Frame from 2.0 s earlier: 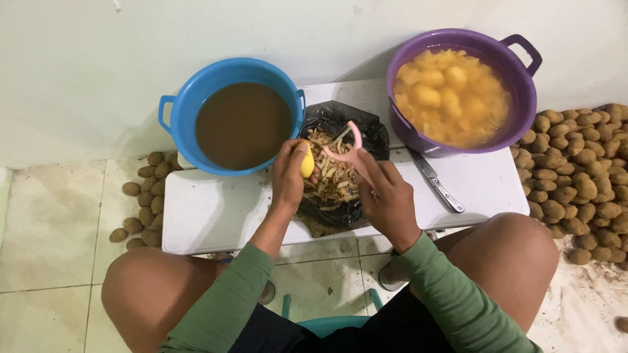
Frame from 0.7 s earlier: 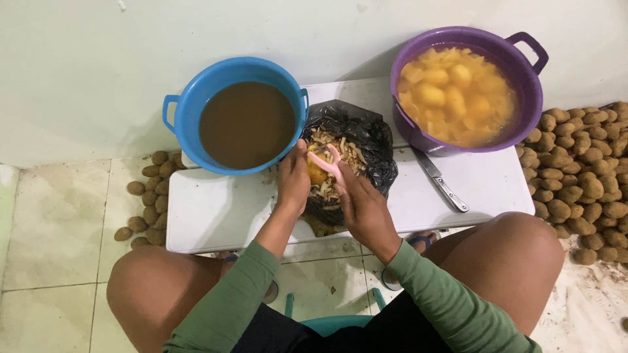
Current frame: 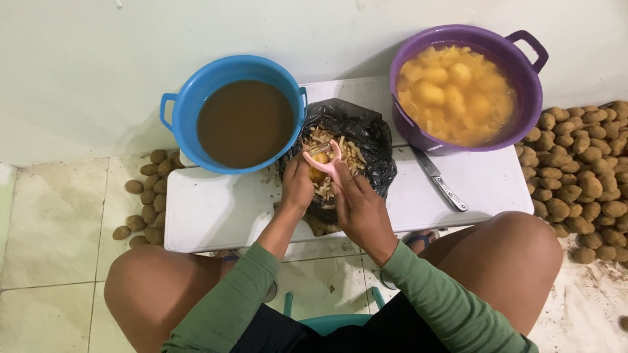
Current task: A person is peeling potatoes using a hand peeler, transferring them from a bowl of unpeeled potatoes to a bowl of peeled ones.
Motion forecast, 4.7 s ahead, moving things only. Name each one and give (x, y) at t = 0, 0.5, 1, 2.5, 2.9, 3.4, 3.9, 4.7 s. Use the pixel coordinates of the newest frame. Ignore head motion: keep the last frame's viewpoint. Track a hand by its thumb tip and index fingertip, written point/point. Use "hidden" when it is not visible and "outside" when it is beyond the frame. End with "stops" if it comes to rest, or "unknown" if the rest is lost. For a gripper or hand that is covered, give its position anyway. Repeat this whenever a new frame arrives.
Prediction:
peeled yellow potato: (317, 167) (312, 157) (313, 160) (307, 156) (305, 155) (304, 152) (301, 150) (289, 146)
pink Y-shaped peeler: (330, 168) (329, 168) (331, 162) (324, 169) (323, 170) (322, 171) (320, 173) (316, 178)
left hand: (301, 150)/(316, 150) (299, 143)/(321, 139) (301, 147)/(321, 141) (288, 145)/(307, 137) (285, 143)/(304, 135) (285, 141)/(304, 133) (281, 140)/(300, 133) (272, 138)/(290, 129)
right hand: (340, 188)/(339, 162) (337, 191)/(336, 162) (342, 184)/(339, 156) (332, 192)/(331, 163) (331, 193)/(331, 166) (330, 196)/(329, 166) (330, 197)/(328, 167) (325, 201)/(323, 172)

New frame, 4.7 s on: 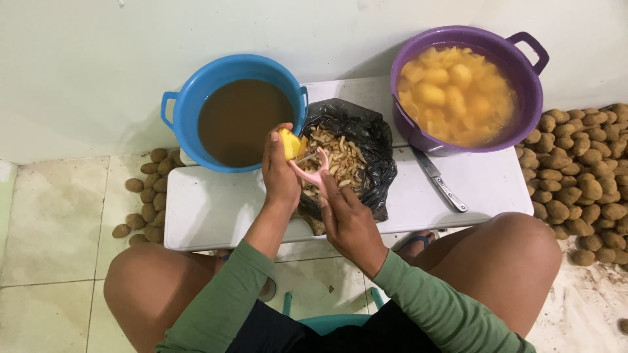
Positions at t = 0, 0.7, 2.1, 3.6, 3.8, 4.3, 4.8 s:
peeled yellow potato: (290, 145) (262, 134) (313, 149) (305, 144) (304, 145) (292, 145) (279, 137)
pink Y-shaped peeler: (317, 177) (328, 173) (339, 160) (332, 168) (329, 168) (322, 172) (342, 166)
left hand: (273, 137)/(291, 128) (233, 124)/(252, 109) (299, 136)/(314, 127) (293, 132)/(304, 122) (290, 133)/(301, 126) (277, 130)/(288, 126) (257, 124)/(276, 117)
right hand: (325, 201)/(324, 171) (338, 196)/(335, 171) (352, 181)/(343, 156) (345, 190)/(337, 165) (343, 192)/(333, 166) (335, 194)/(327, 169) (351, 186)/(345, 162)

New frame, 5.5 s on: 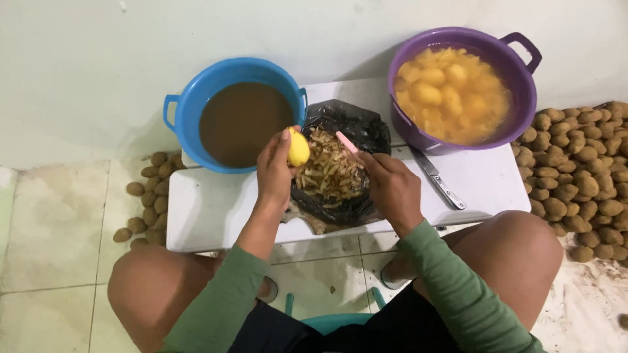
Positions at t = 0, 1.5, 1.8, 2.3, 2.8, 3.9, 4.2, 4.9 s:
peeled yellow potato: (296, 148) (304, 162) (312, 167) (320, 164) (316, 173) (306, 158) (305, 157) (311, 160)
pink Y-shaped peeler: (353, 150) (365, 154) (368, 148) (342, 156) (330, 168) (323, 172) (323, 175) (331, 170)
left hand: (285, 133)/(298, 129) (320, 155)/(315, 152) (309, 154)/(323, 153) (310, 146)/(320, 137) (295, 153)/(311, 154) (284, 143)/(305, 147) (283, 141)/(300, 144) (289, 140)/(316, 154)
right hand: (367, 165)/(360, 155) (376, 169)/(372, 152) (375, 164)/(377, 144) (357, 176)/(349, 148) (339, 187)/(332, 162) (331, 197)/(327, 167) (330, 199)/(326, 169) (339, 190)/(335, 165)

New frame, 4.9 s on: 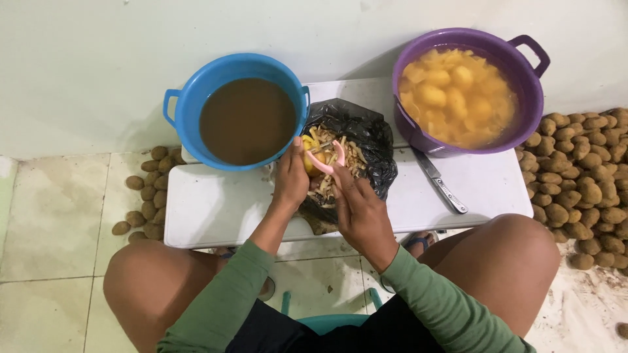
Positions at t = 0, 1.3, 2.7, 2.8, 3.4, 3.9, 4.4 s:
peeled yellow potato: (312, 159) (305, 151) (296, 151) (295, 150) (298, 153) (299, 153) (295, 148)
pink Y-shaped peeler: (333, 170) (330, 172) (322, 179) (320, 179) (324, 183) (324, 183) (344, 174)
left hand: (291, 138)/(318, 153) (289, 132)/(315, 153) (274, 142)/(298, 153) (275, 142)/(295, 151) (278, 143)/(298, 152) (279, 143)/(298, 150) (277, 132)/(297, 145)
right hand: (340, 191)/(336, 165) (338, 194)/(334, 169) (328, 202)/(325, 172) (327, 204)/(324, 175) (330, 207)/(327, 178) (330, 207)/(328, 180) (350, 192)/(347, 173)

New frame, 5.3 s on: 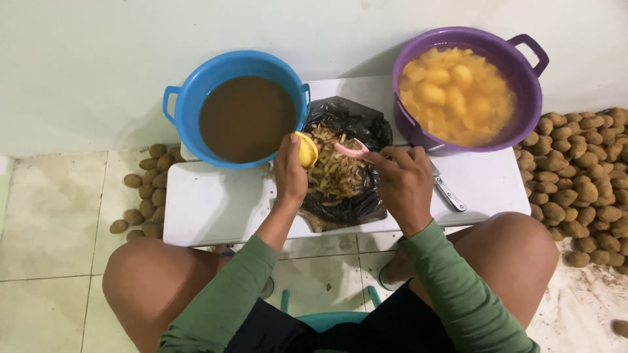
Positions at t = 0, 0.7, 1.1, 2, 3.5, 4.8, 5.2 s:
peeled yellow potato: (305, 150) (318, 156) (319, 156) (313, 153) (299, 142) (308, 144) (311, 146)
pink Y-shaped peeler: (360, 153) (344, 153) (339, 157) (336, 161) (325, 170) (352, 150) (339, 157)
left hand: (291, 135)/(309, 137) (305, 142)/(325, 150) (310, 144)/(326, 133) (302, 141)/(321, 125) (279, 138)/(297, 127) (295, 133)/(305, 127) (296, 134)/(306, 129)
right hand: (385, 158)/(367, 157) (361, 171)/(355, 153) (351, 181)/(342, 154) (347, 187)/(341, 160) (334, 195)/(330, 168) (365, 174)/(363, 153) (350, 180)/(341, 158)

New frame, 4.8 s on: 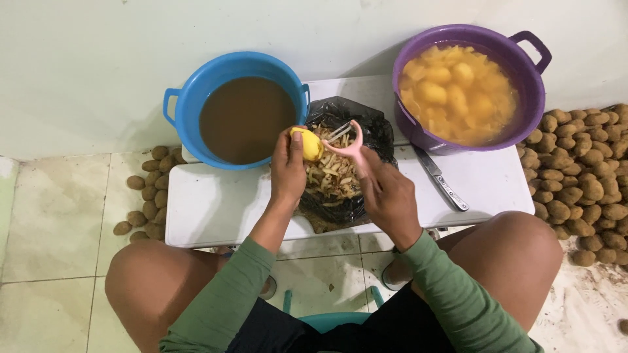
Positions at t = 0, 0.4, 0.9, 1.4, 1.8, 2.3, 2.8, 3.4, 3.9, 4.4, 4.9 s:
peeled yellow potato: (308, 144) (311, 147) (302, 144) (289, 135) (296, 143) (304, 149) (318, 153) (313, 169) (312, 168) (310, 168) (304, 163)
pink Y-shaped peeler: (352, 150) (339, 157) (330, 163) (323, 173) (346, 156) (360, 152) (352, 150) (353, 167) (352, 166) (351, 167) (361, 159)
left hand: (295, 133)/(306, 128) (296, 135)/(306, 129) (284, 135)/(292, 133) (272, 125)/(273, 126) (282, 130)/(290, 127) (290, 138)/(308, 132) (314, 158)/(320, 137) (318, 189)/(321, 159) (314, 187)/(318, 162) (314, 186)/(317, 165) (304, 180)/(312, 155)
right hand: (365, 174)/(363, 153) (350, 180)/(342, 158) (338, 189)/(334, 164) (333, 195)/(328, 172) (360, 180)/(348, 164) (370, 170)/(369, 149) (366, 169)/(366, 146) (363, 179)/(359, 159) (360, 173)/(355, 157) (360, 171)/(352, 155) (368, 165)/(366, 155)

